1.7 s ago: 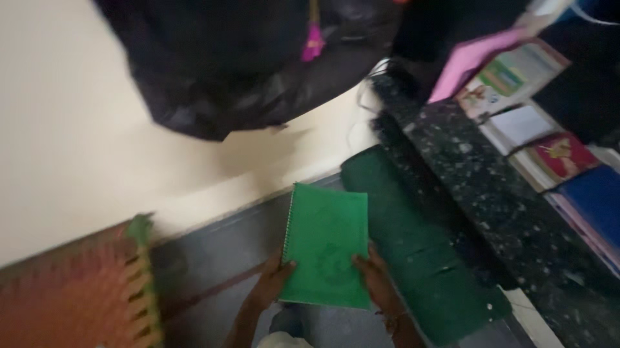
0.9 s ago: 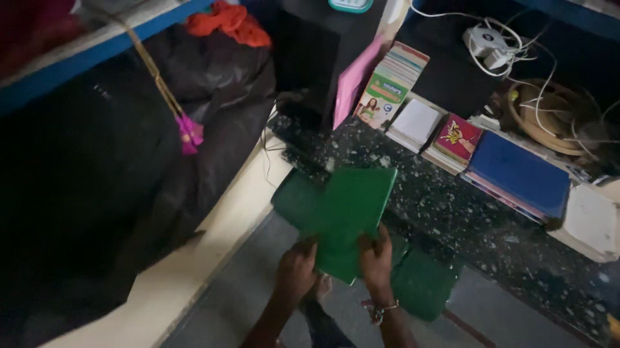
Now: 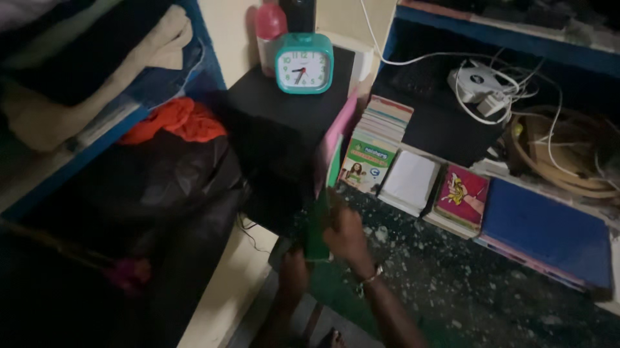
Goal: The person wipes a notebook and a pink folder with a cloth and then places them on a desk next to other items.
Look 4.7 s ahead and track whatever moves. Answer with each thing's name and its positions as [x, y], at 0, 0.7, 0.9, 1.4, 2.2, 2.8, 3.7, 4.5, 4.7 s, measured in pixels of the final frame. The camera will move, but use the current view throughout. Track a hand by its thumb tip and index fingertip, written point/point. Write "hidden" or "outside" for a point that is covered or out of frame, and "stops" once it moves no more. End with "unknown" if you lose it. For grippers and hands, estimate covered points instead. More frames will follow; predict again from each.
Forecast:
green spiral notebook: [325, 205] [310, 122] [299, 120] [314, 115] [319, 109] [318, 103] [317, 103] [325, 130] [325, 130]
left hand: [304, 248]/[301, 244] [298, 203]/[292, 205] [292, 197]/[292, 206] [299, 172]/[306, 178] [310, 163]/[310, 169] [314, 161]/[310, 166] [313, 154]/[312, 163] [286, 232]/[282, 241] [279, 276]/[277, 279]
right hand: [329, 223]/[328, 187] [305, 139]/[317, 126] [305, 155]/[309, 149] [310, 172]/[310, 166] [324, 187]/[326, 173] [325, 183]/[330, 172] [326, 196]/[328, 188] [341, 227]/[323, 225] [320, 244]/[304, 246]

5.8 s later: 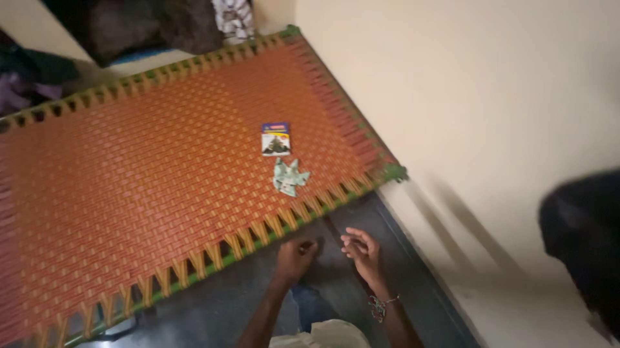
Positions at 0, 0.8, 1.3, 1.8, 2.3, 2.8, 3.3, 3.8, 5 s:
small blue and red paperback book: [276, 139] [276, 139] [261, 142] [261, 154] [279, 162] [263, 150] [251, 125] [268, 126] [273, 124]
pale green cloth: [289, 177] [289, 177] [279, 177] [293, 167] [256, 160] [269, 130] [271, 160] [270, 156] [254, 130]
left hand: [317, 246]/[315, 245] [250, 168]/[247, 170] [259, 153]/[250, 152] [259, 163]/[255, 159] [265, 183]/[273, 180] [262, 169]/[264, 153] [253, 140]/[243, 127] [260, 139]/[256, 129] [255, 139]/[251, 131]
right hand: [347, 242]/[348, 231] [279, 176]/[281, 171] [272, 183]/[275, 163] [287, 160]/[290, 154] [259, 167]/[248, 148] [264, 135]/[255, 119] [277, 166]/[269, 154] [275, 162]/[272, 138] [262, 127]/[248, 111]

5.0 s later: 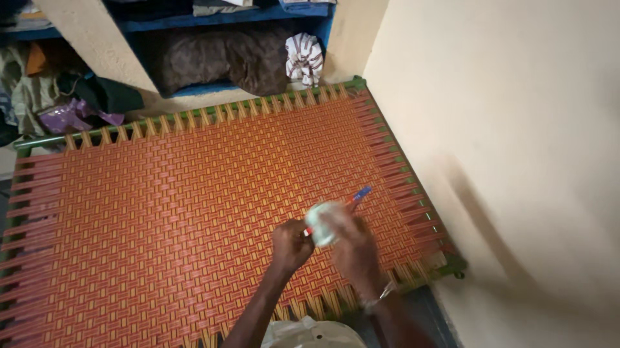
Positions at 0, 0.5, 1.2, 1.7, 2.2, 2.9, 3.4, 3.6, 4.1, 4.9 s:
small blue and red paperback book: [341, 210] [330, 226] [336, 232] [334, 231] [334, 220] [327, 204] [333, 194] [327, 190] [322, 193] [332, 212]
pale green cloth: [324, 221] [367, 204] [352, 216] [345, 219] [373, 210] [315, 243] [360, 233] [345, 242] [358, 223] [344, 216]
left hand: [322, 231]/[319, 221] [318, 234]/[318, 223] [335, 241]/[327, 228] [329, 237]/[333, 227] [324, 221]/[325, 213] [296, 190]/[334, 193] [297, 184]/[337, 182] [318, 193]/[333, 189] [324, 205]/[329, 190] [299, 197]/[333, 198]
right hand: [337, 229]/[328, 212] [363, 216]/[367, 193] [368, 220]/[357, 200] [357, 223]/[346, 206] [371, 219]/[366, 203] [322, 248]/[327, 232] [358, 244]/[364, 224] [344, 254]/[352, 234] [352, 234]/[364, 207] [342, 229]/[341, 209]

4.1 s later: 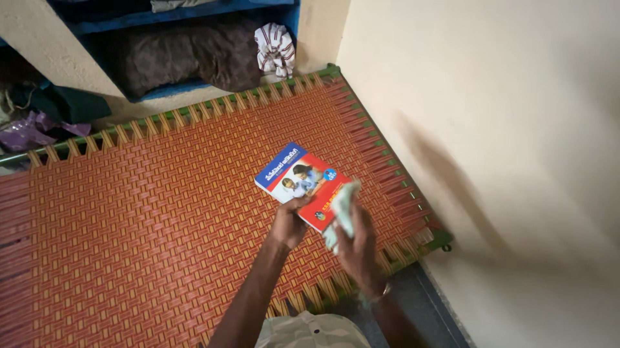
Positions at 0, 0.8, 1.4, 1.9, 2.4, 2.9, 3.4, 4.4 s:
small blue and red paperback book: [304, 187] [316, 204] [335, 212] [303, 192] [319, 207] [317, 192] [309, 192] [270, 220]
pale green cloth: [342, 213] [329, 207] [302, 196] [325, 240] [361, 193] [363, 194] [330, 217] [333, 238]
left hand: [308, 198]/[312, 182] [282, 192]/[316, 190] [287, 203]/[320, 194] [300, 199]/[301, 185] [315, 216]/[315, 198] [307, 216]/[317, 202] [310, 216]/[307, 190] [271, 225]/[270, 215]
right hand: [337, 225]/[347, 197] [328, 221]/[325, 201] [309, 211]/[309, 190] [342, 246]/[329, 229] [359, 193]/[360, 170] [369, 199]/[367, 181] [341, 218]/[324, 205] [331, 226]/[332, 216]

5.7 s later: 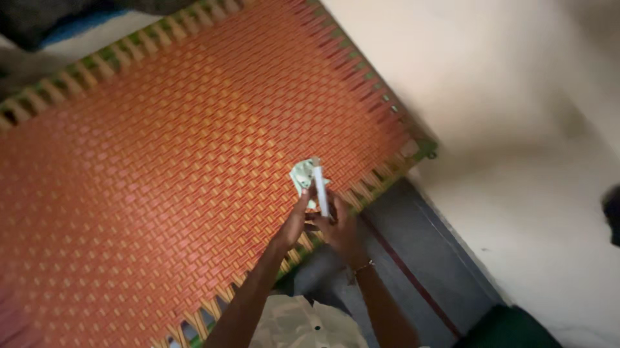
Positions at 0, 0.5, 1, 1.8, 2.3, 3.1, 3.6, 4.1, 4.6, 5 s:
small blue and red paperback book: [321, 191] [386, 230] [431, 325] outside outside outside outside outside outside outside
left hand: [303, 194]/[313, 186] [384, 243]/[389, 230] outside/[467, 346] outside outside outside outside outside outside outside
right hand: [313, 218]/[321, 193] [417, 264]/[413, 252] outside outside outside outside outside outside outside outside

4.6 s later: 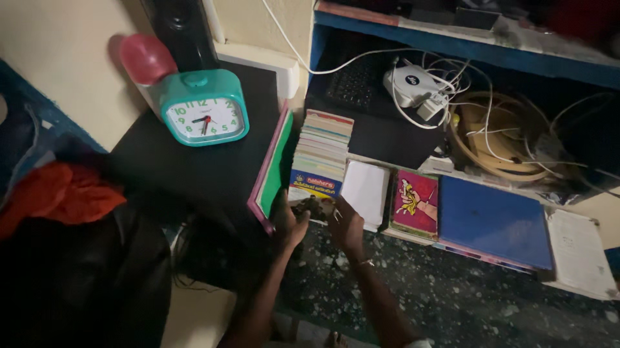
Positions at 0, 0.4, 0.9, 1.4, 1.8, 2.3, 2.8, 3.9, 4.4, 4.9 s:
small blue and red paperback book: [313, 195] [292, 203] [292, 203] [292, 203] [292, 203] hidden hidden hidden hidden hidden
left hand: [307, 212]/[283, 189] [321, 235]/[314, 220] [338, 323]/[337, 310] outside outside outside outside outside outside unknown
right hand: [332, 213]/[332, 198] [363, 241]/[367, 225] [389, 306]/[383, 294] outside outside outside outside outside outside unknown

